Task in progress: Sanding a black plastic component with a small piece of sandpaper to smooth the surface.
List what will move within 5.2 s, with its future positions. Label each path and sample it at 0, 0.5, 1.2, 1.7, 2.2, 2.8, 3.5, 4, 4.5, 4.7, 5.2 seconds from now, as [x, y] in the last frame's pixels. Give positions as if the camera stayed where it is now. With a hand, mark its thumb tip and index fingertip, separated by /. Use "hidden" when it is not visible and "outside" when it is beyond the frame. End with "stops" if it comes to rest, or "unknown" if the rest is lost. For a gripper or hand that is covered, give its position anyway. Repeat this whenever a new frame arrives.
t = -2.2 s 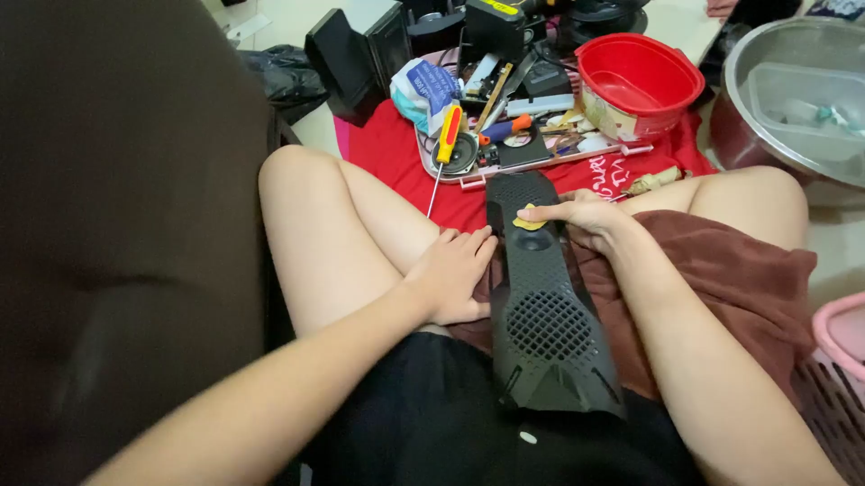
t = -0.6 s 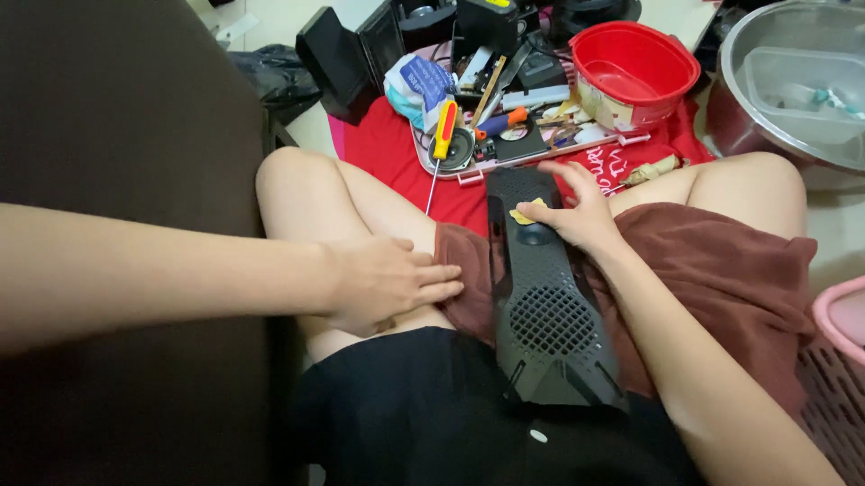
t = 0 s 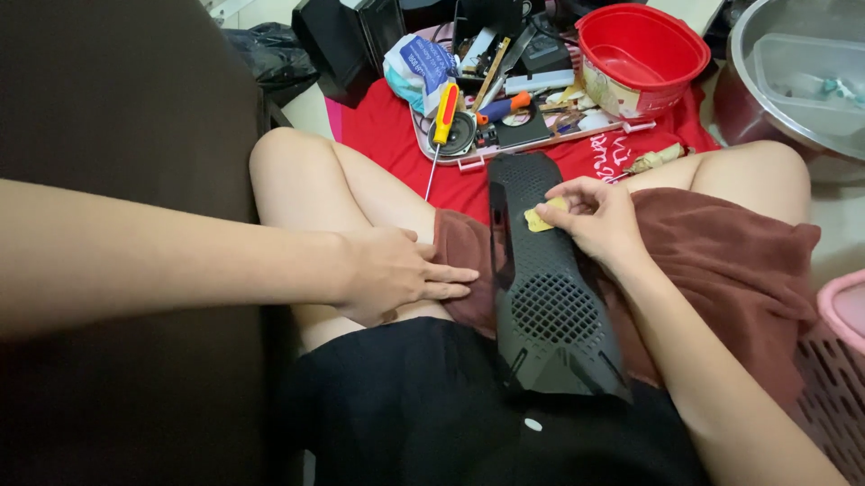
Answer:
small yellow sandpaper piece: [543, 216] [533, 233] [519, 251] [525, 245] [533, 244] [541, 242] [552, 246] [556, 259] [562, 259] [553, 250] [557, 241]
left hand: [385, 306]/[461, 287] [437, 306]/[508, 254] [431, 319]/[517, 283] [433, 317]/[521, 283] [432, 318]/[521, 284] [437, 325]/[524, 285] [434, 320]/[523, 285] [429, 317]/[522, 285] [428, 320]/[519, 284] [425, 307]/[523, 287] [404, 301]/[518, 288]
right hand: [539, 216]/[548, 195] [533, 219]/[547, 214] [515, 250]/[524, 235] [526, 238]/[530, 224] [533, 239]/[538, 227] [542, 238]/[547, 227] [553, 242]/[553, 229] [558, 254]/[555, 233] [556, 251]/[555, 234] [552, 243]/[551, 226] [560, 236]/[558, 222]

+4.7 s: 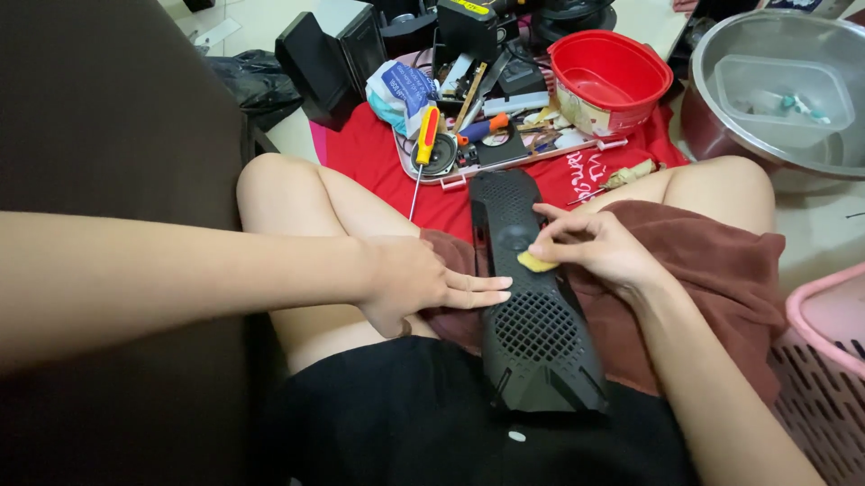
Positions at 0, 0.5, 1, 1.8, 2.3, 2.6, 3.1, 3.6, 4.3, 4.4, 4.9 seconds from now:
small yellow sandpaper piece: [535, 261] [540, 252] [541, 252] [538, 266] [511, 233] [507, 222] [506, 230] [511, 217] stops
left hand: [412, 321]/[507, 298] [392, 315]/[503, 299] [391, 317]/[503, 300] [399, 327]/[507, 302] [394, 318]/[506, 300] [397, 318]/[510, 300] [395, 328]/[507, 301] [397, 328]/[504, 299] [312, 279]/[328, 241] [315, 264]/[351, 223] [342, 273]/[351, 239]
right hand: [535, 254]/[533, 238] [541, 247]/[540, 233] [544, 246]/[542, 235] [537, 256]/[537, 239] [513, 223]/[520, 209] [511, 213]/[516, 200] [508, 222]/[518, 215] [514, 209]/[526, 209] [523, 213]/[534, 216] [527, 217]/[538, 228] [521, 215]/[534, 220]

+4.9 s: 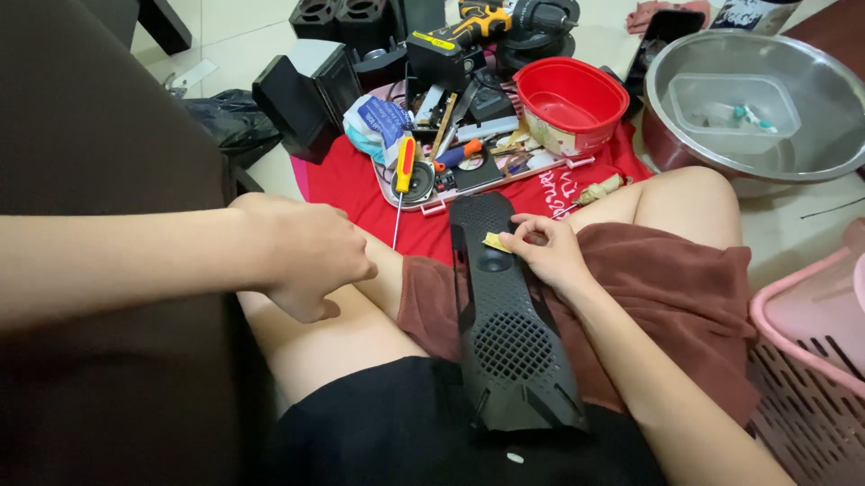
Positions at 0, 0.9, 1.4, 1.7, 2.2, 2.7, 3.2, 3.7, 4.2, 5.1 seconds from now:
small yellow sandpaper piece: [496, 242] [496, 244] [490, 260] [487, 257] [484, 241] [487, 238] [486, 237] [498, 230] [488, 238] [494, 232]
left hand: [324, 307]/[332, 272] [334, 299]/[346, 263] [361, 333]/[444, 298] [386, 325]/[484, 303] [387, 331]/[485, 304] [389, 326]/[487, 301] [390, 329]/[489, 304] [390, 331]/[489, 304] [398, 321]/[488, 307] [399, 320]/[487, 306]
right hand: [500, 236]/[513, 240] [501, 239]/[513, 242] [493, 259]/[502, 248] [490, 252]/[499, 244] [485, 236]/[498, 230] [490, 229]/[503, 226] [491, 229]/[497, 224] [503, 231]/[512, 226] [493, 237]/[499, 228] [499, 232]/[507, 226]

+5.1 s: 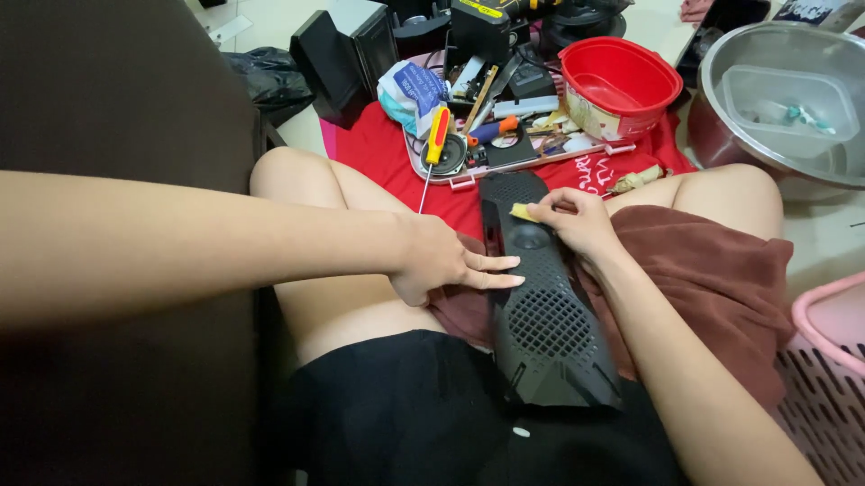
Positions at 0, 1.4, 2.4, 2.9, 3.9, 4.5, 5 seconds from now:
small yellow sandpaper piece: [524, 212] [514, 204] [505, 201] [509, 198] [517, 194] [526, 192] [516, 199]
right hand: [529, 212]/[538, 207] [519, 200]/[557, 183] [512, 199]/[551, 193] [509, 200]/[547, 194] [522, 194]/[550, 189] [530, 190]/[551, 188] [521, 198]/[550, 190]

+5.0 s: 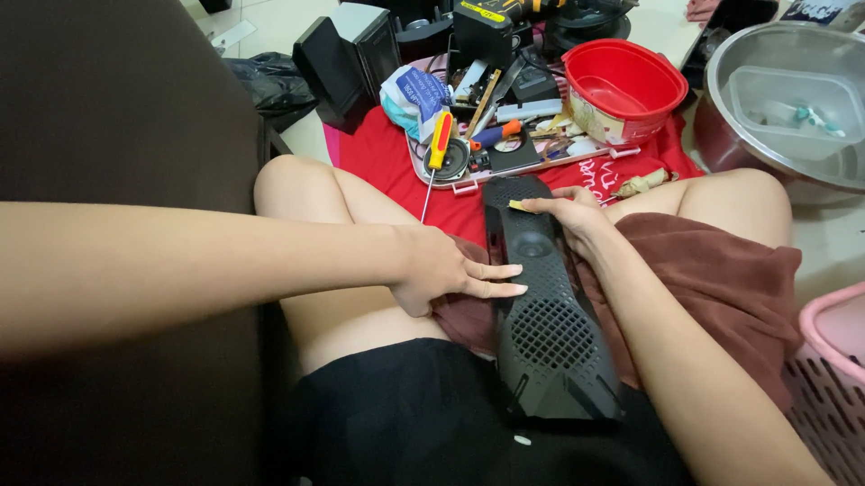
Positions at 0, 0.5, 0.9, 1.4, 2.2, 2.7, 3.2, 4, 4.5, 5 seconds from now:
small yellow sandpaper piece: [518, 205] [525, 185] [511, 182] [496, 191] [504, 211] [520, 208] [520, 202] [520, 204] [524, 205] [514, 207]
left hand: [429, 297]/[517, 293] [428, 301]/[522, 294] [430, 302]/[522, 289] [426, 301]/[519, 292] [428, 298]/[518, 293] [427, 294]/[520, 292] [423, 292]/[518, 292] [311, 283]/[363, 247] [343, 293]/[368, 261] [394, 303]/[460, 281]
right hand: [523, 204]/[552, 196] [524, 184]/[550, 200] [505, 181]/[532, 198] [498, 191]/[534, 202] [509, 205]/[539, 177] [522, 206]/[543, 186] [526, 201]/[543, 189] [532, 204]/[542, 193] [534, 205]/[543, 193] [522, 207]/[542, 193]

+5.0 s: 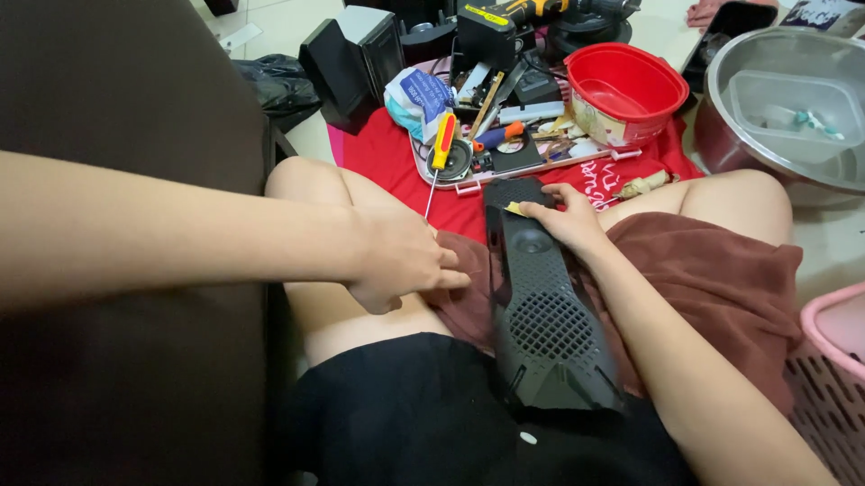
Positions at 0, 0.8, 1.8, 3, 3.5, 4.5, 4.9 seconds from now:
small yellow sandpaper piece: [515, 208] [526, 203] [522, 203] [524, 200] [516, 204] [519, 203] [529, 191]
left hand: [395, 299]/[460, 278] [457, 234]/[454, 233] [491, 247]/[478, 255] stops
right hand: [523, 208]/[542, 193] [530, 203]/[539, 192] [525, 206]/[533, 200] [526, 202]/[536, 201] [521, 208]/[533, 204] [523, 206]/[534, 201] [533, 193]/[544, 192]

